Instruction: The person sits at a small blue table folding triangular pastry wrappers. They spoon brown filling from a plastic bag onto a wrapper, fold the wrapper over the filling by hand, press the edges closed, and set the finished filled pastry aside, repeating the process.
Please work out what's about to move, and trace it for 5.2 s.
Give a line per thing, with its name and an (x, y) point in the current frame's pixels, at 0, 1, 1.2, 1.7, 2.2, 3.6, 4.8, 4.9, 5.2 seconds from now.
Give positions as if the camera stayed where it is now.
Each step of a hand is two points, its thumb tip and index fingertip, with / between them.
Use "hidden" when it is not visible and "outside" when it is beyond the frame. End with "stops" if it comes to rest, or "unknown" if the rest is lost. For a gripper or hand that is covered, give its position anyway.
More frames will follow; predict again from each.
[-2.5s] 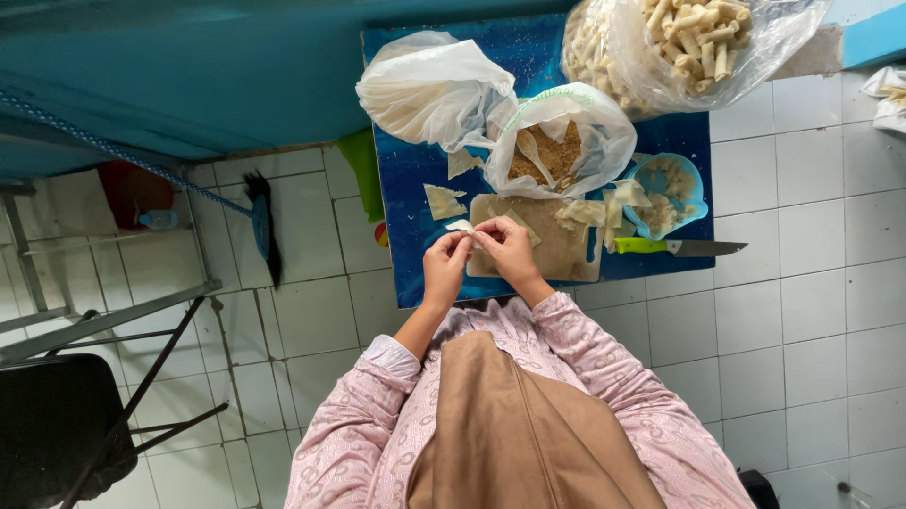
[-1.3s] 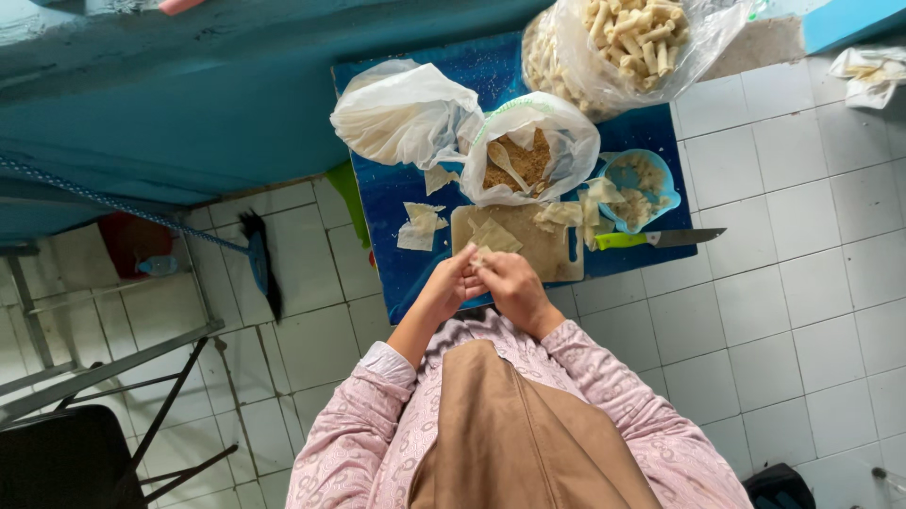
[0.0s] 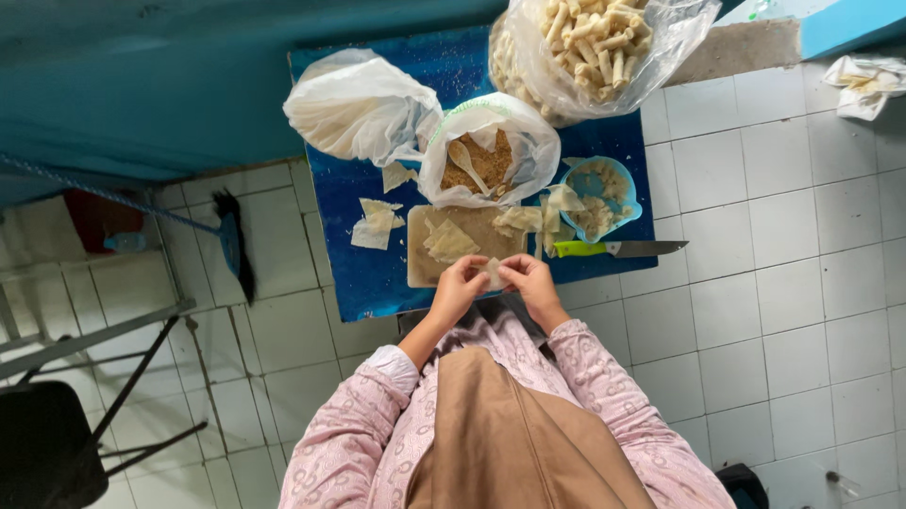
thin pastry wrapper: (491, 271) (508, 263) (515, 247) (500, 267) (491, 258) (498, 263) stops
left hand: (496, 265)/(498, 250) (510, 241)/(517, 234) (519, 233)/(531, 239) (506, 267)/(505, 254) (495, 249)/(510, 244) (498, 258)/(505, 253) (496, 271)/(484, 258) stops
right hand: (491, 256)/(490, 254) (538, 216)/(540, 214) (506, 265)/(507, 256) (509, 253)/(507, 249) (509, 274)/(511, 264) (548, 234)/(544, 219) (502, 260)/(511, 255) (530, 253)/(534, 248) (584, 238)/(590, 223)

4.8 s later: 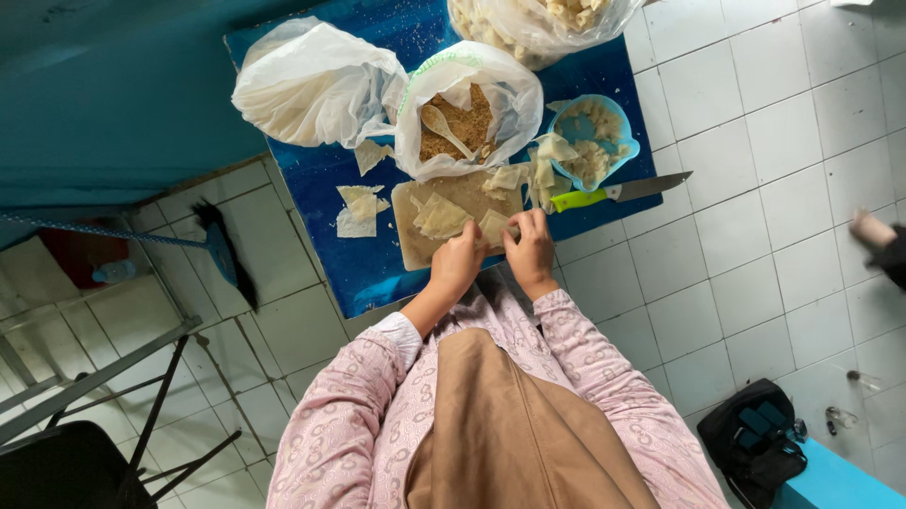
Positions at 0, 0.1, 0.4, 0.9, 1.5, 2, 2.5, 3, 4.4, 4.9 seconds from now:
white plastic spoon: (443, 130) (443, 130) (443, 130) (443, 130) (443, 130) (443, 130) (443, 130) (443, 130) (507, 181) (510, 225)
left hand: (494, 237)/(480, 226) (493, 237)/(478, 228) (489, 239)/(477, 229) (490, 243)/(483, 231) (488, 254)/(496, 224) (484, 258)/(496, 222) (481, 255)/(492, 215) (485, 237)/(492, 216) (492, 229)/(479, 222) (483, 231)/(469, 219)
right hand: (499, 224)/(508, 217) (527, 211)/(531, 206) (581, 186)/(585, 169) (556, 206)/(555, 192) (522, 223)/(499, 188) (528, 219)/(483, 193) (565, 202)/(585, 154) (502, 160)/(503, 151) (539, 167)/(532, 165) (545, 237)/(537, 230)

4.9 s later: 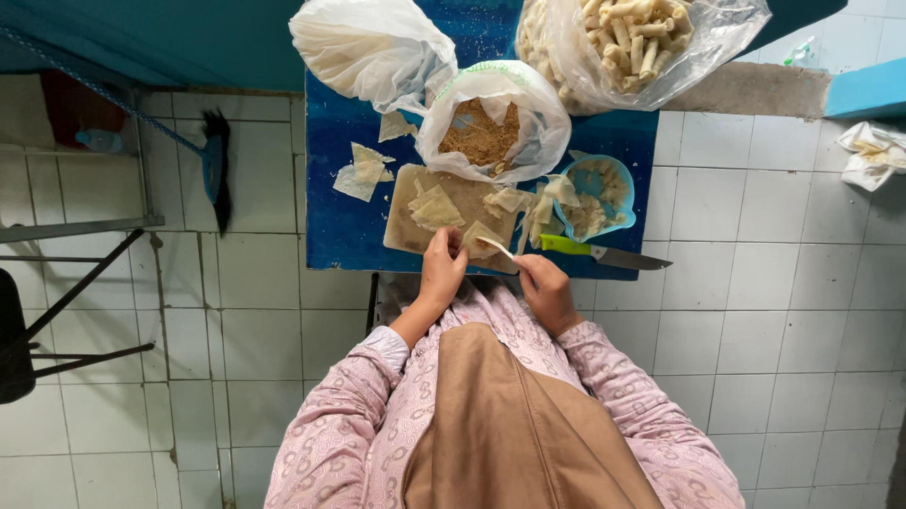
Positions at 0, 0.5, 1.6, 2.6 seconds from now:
white plastic spoon: (495, 246) (498, 202) (482, 130) (482, 130)
left hand: (469, 240)/(461, 225) (479, 240)/(473, 229) (482, 248)/(477, 245) (474, 248)/(478, 238)
right hand: (522, 269)/(518, 259) (528, 236)/(521, 219) (488, 246)/(486, 242) (479, 245)/(483, 239)

